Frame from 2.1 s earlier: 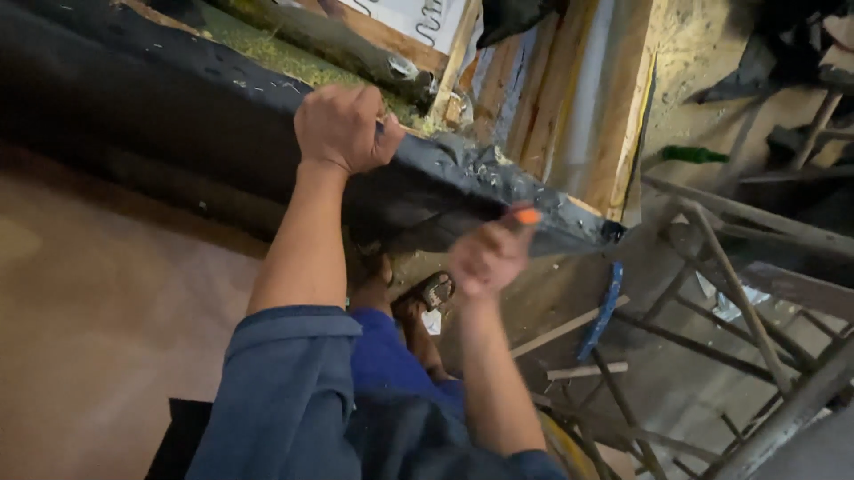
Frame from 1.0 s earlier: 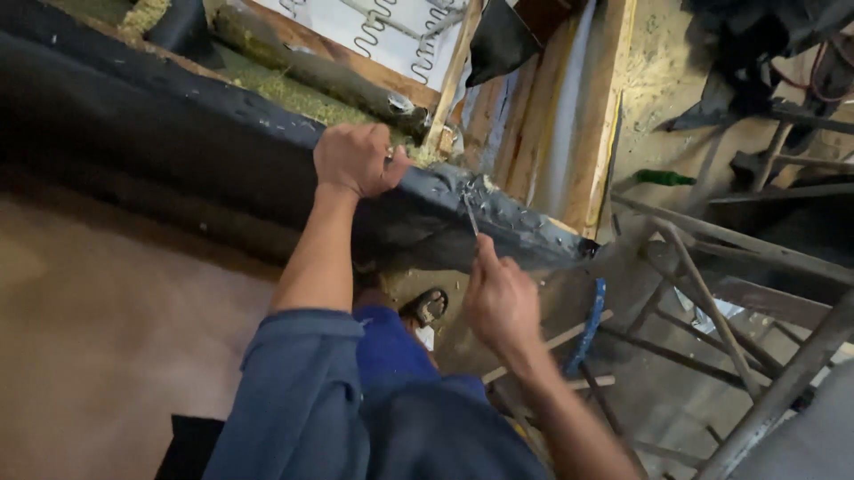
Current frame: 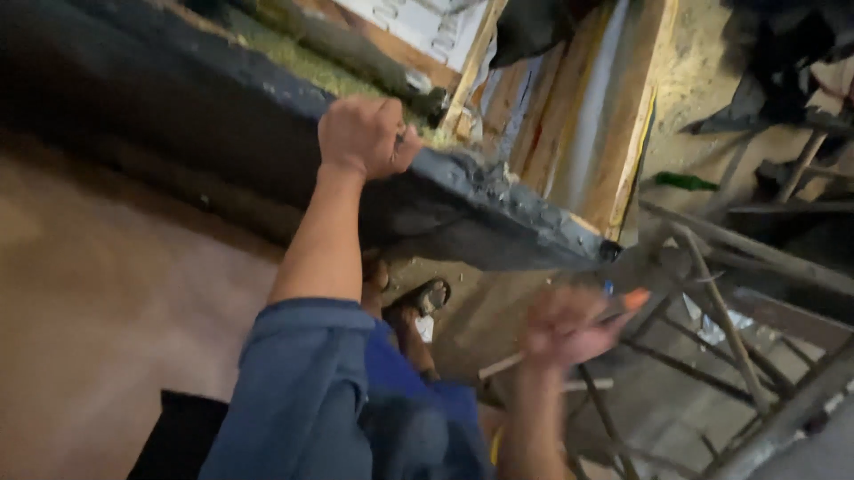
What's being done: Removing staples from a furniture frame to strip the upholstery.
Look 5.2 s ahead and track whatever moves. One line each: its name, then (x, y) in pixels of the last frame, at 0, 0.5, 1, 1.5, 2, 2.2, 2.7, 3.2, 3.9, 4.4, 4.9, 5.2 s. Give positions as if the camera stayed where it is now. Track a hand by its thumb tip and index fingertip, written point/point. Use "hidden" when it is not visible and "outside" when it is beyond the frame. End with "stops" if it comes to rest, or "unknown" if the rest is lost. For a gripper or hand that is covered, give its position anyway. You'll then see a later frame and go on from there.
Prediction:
staple remover with orange and grey handle: (632, 300) (587, 261) (511, 224) (493, 220) (505, 212) (502, 207) (488, 223) (494, 246) (485, 194) (480, 209) (485, 201) (492, 200)
right hand: (625, 297)/(585, 313) (576, 299)/(591, 252) (517, 249)/(511, 213) (507, 250)/(492, 209) (513, 240)/(500, 207) (518, 243)/(500, 210) (488, 260)/(488, 224) (493, 269)/(501, 235) (509, 233)/(486, 195) (489, 240)/(481, 205) (504, 245)/(483, 201) (520, 242)/(494, 203)

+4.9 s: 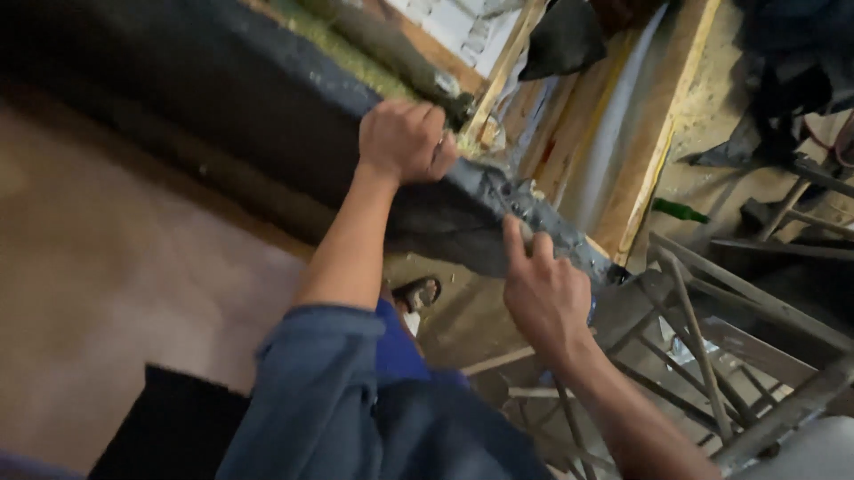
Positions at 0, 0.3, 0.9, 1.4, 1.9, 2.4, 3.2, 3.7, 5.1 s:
staple remover with orange and grey handle: (514, 220) (522, 220) (505, 232) (507, 246) (512, 235) (487, 248) (675, 296) (650, 219) (530, 283)
left hand: (450, 140)/(430, 135) (448, 138)/(429, 132) (448, 141)/(429, 136) (445, 139)/(427, 135) (450, 140)/(429, 135) (443, 139)/(424, 137) (507, 189)/(525, 164) (505, 211)/(498, 182) (496, 231)/(496, 207)
right hand: (526, 265)/(511, 219) (544, 266)/(523, 224) (505, 263)/(506, 231) (514, 268)/(519, 242) (514, 266)/(509, 232) (483, 268)/(494, 241) (645, 294)/(629, 293) (632, 225)/(637, 224) (539, 295)/(525, 320)

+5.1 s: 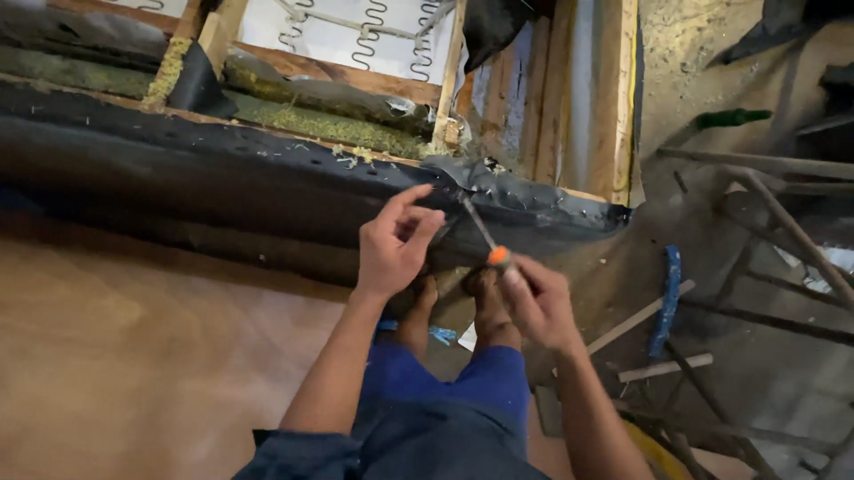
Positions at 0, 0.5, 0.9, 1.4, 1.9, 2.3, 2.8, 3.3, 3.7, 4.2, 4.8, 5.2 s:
staple remover with orange and grey handle: (498, 255) (524, 301) (535, 291) (505, 249) (493, 219) (486, 236) (475, 246) (548, 224) (474, 213) (452, 219) (458, 201) (445, 222)
black leather upholstery cover: (451, 213) (451, 213) (451, 213) (455, 218) (448, 229) (445, 233) (440, 238) (445, 238) (450, 237) (452, 242) (455, 241) (442, 237)
left hand: (442, 219)/(435, 198) (414, 248)/(420, 244) (493, 217)/(484, 173) (453, 205)/(433, 186) (446, 201)/(398, 155) (444, 201)/(402, 161) (432, 210)/(399, 164) (428, 208)/(400, 162) (419, 205)/(400, 164) stops
right hand: (509, 263)/(507, 291) (536, 316)/(521, 309) (540, 314)/(530, 303) (513, 278)/(516, 249) (503, 248)/(495, 216) (488, 263)/(492, 230) (488, 258)/(477, 240) (575, 253)/(576, 225) (488, 238)/(482, 210) (458, 248)/(456, 213) (466, 231)/(459, 202) (450, 257)/(451, 225)

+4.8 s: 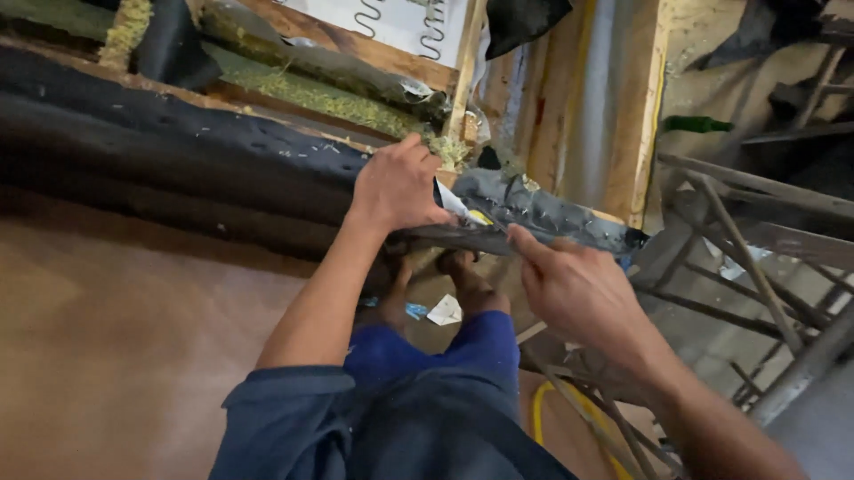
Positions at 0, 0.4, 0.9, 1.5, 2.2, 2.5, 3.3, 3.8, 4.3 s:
staple remover with orange and grey handle: (508, 233) (485, 249) (458, 247) (530, 273) (521, 258) (487, 250) (592, 408) (588, 368) (640, 275)
black leather upholstery cover: (454, 237) (448, 234) (440, 237) (451, 238) (457, 233) (447, 236) (487, 237) (488, 269) (503, 264)
left hand: (453, 224)/(430, 172) (449, 225)/(428, 179) (455, 226)/(423, 178) (453, 224)/(429, 177) (458, 223)/(434, 176) (452, 223)/(427, 173) (535, 218)/(519, 219) (491, 275)/(499, 273) (547, 266)/(541, 259)
right hand: (519, 269)/(507, 233) (488, 284)/(493, 253) (455, 261)/(454, 248) (539, 303)/(543, 271) (519, 290)/(524, 257) (485, 266)/(501, 242) (595, 407)/(575, 419) (585, 385)/(573, 381) (632, 297)/(645, 269)

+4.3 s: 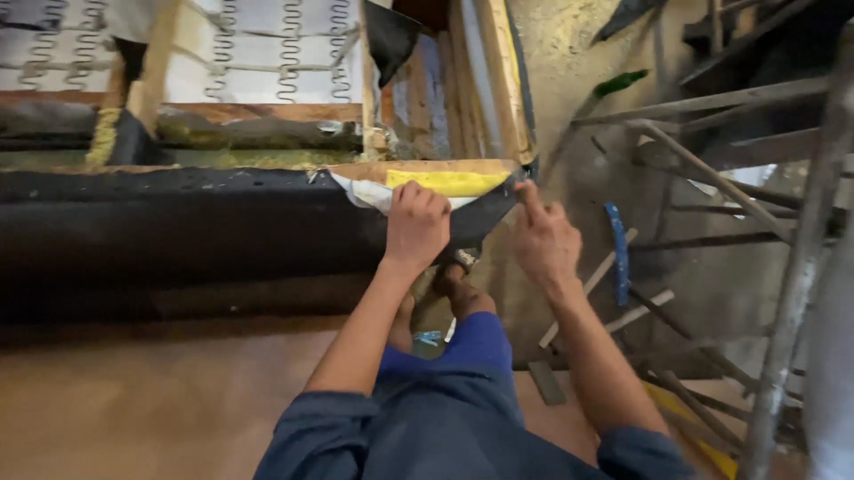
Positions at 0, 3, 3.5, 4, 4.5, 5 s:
staple remover with orange and grey handle: (524, 191) hidden (482, 295) (498, 308) (268, 316) (75, 215)
black leather upholstery cover: (434, 233) (375, 219) stops
right hand: (525, 210)/(528, 185) (456, 279)/(467, 258) (471, 276)/(481, 296) (493, 318)/(504, 337) (270, 341)/(287, 325) (84, 233)/(89, 204)

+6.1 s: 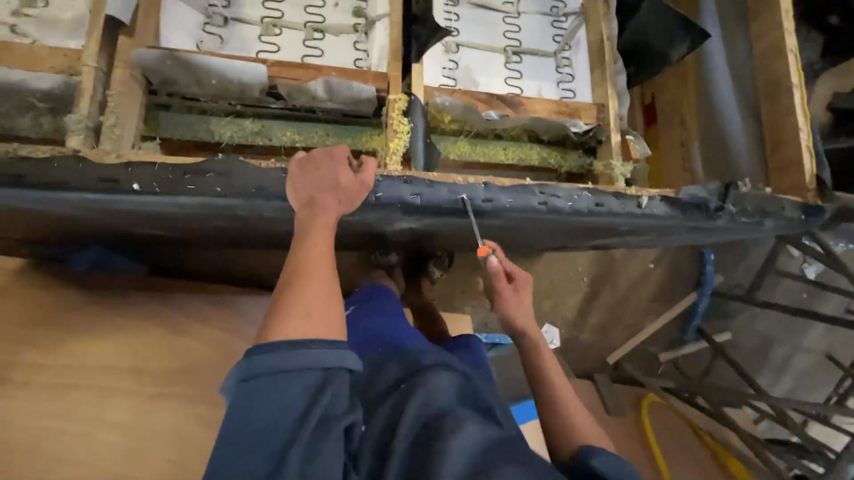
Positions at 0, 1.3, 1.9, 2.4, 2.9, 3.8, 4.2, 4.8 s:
staple remover with orange and grey handle: (483, 249) (489, 217) (471, 217) (480, 232) (466, 239) (519, 220) (500, 228) (482, 232)
right hand: (490, 257)/(485, 240) (496, 235)/(492, 206) (482, 274)/(476, 221) (482, 263)/(482, 230) (464, 254)/(463, 235) (528, 244)/(526, 215) (498, 252)/(503, 224) (487, 251)/(491, 228)

